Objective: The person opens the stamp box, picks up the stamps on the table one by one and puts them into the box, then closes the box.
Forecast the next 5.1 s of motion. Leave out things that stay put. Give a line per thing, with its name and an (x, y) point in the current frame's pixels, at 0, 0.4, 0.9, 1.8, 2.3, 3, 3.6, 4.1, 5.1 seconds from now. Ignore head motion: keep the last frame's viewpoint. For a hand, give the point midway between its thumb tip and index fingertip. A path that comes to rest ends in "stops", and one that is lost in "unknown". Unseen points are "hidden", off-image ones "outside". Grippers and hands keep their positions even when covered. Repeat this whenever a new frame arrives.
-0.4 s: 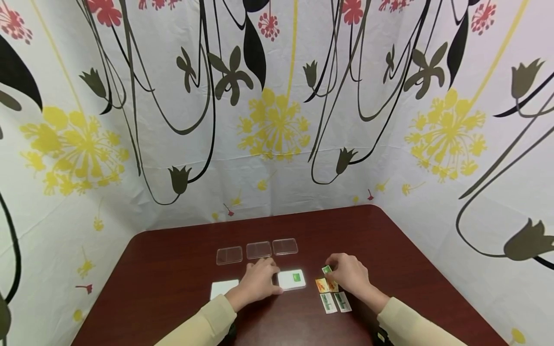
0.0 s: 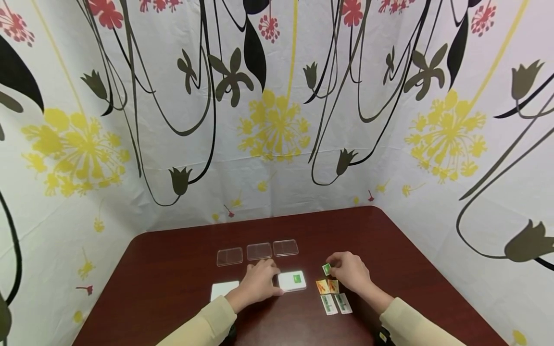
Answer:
green stamp: (326, 269) (324, 265) (312, 265) (289, 276) stops
left hand: (288, 284) (288, 284) (286, 283) (287, 283) (286, 283) (286, 283) (286, 283) (276, 275) (261, 283)
right hand: (332, 267) (330, 264) (319, 264) (296, 273) (294, 273) (293, 277) (293, 276) (309, 259) (324, 282)

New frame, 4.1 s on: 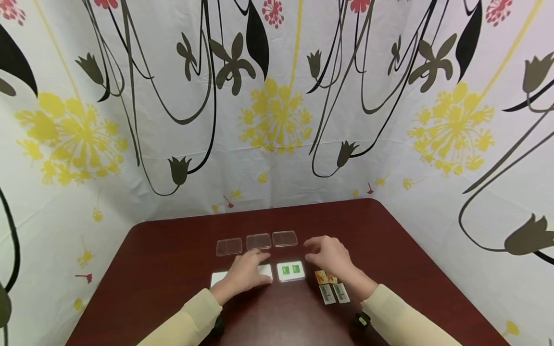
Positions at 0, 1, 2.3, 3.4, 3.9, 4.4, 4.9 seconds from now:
orange stamp: (321, 277) (322, 275) (311, 263) (282, 258) (269, 264) (265, 272) (264, 273)
left hand: (276, 267) (261, 275) (258, 277) stops
right hand: (309, 252) (324, 275) (318, 260) (288, 254) (276, 260) (271, 267) (271, 269)

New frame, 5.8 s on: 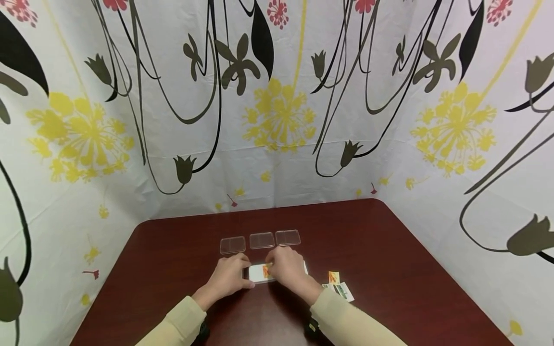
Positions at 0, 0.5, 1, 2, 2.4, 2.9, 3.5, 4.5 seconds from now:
orange stamp: (334, 277) (334, 277) (334, 277) (334, 277) (334, 278) (333, 276) (329, 265) (291, 260)
right hand: (273, 265) (283, 256) (312, 257) (338, 271) (340, 275) (340, 275) (333, 263) (296, 260)

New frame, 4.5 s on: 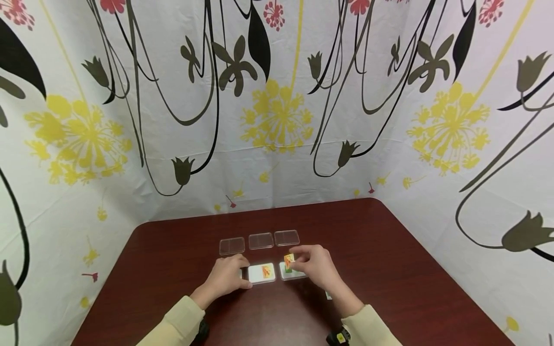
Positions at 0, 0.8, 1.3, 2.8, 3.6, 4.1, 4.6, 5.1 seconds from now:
orange stamp: (289, 259) (262, 263) (257, 268) (257, 272) stops
left hand: (257, 276) (256, 276) (256, 276) (256, 276) (242, 273) (228, 279) stops
right hand: (294, 259) (267, 263) (261, 267) (260, 270) (295, 259) (328, 275) (333, 283) (332, 284)

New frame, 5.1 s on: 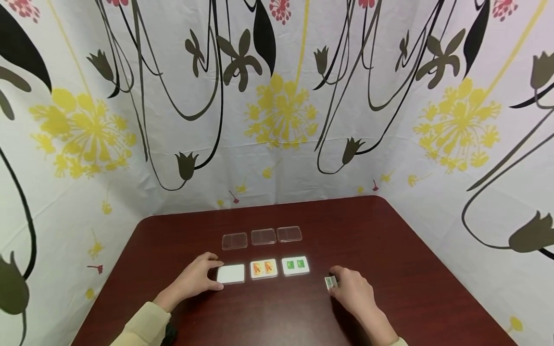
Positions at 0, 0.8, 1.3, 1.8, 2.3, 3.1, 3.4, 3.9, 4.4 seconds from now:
white stamp with dark green print: (331, 283) (329, 281) (323, 271) (306, 262) (279, 258) (240, 263) (237, 267) (235, 271) (235, 272)
right hand: (335, 282) (331, 281) (325, 269) (310, 262) (285, 256) (245, 261) (241, 267) (242, 272) (242, 273)

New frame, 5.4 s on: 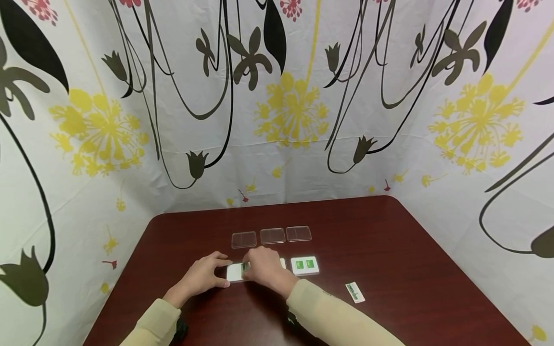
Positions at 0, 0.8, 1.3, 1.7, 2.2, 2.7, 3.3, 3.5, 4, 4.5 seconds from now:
white stamp with dark green print: (355, 292) (355, 292) (355, 292) (355, 292) (355, 292) (353, 290) (352, 291) (350, 292) (342, 286) (321, 270)
right hand: (249, 270) (263, 258) (301, 256) (331, 266) (355, 286) (355, 289) (355, 291) (354, 291) (346, 285) (326, 270)

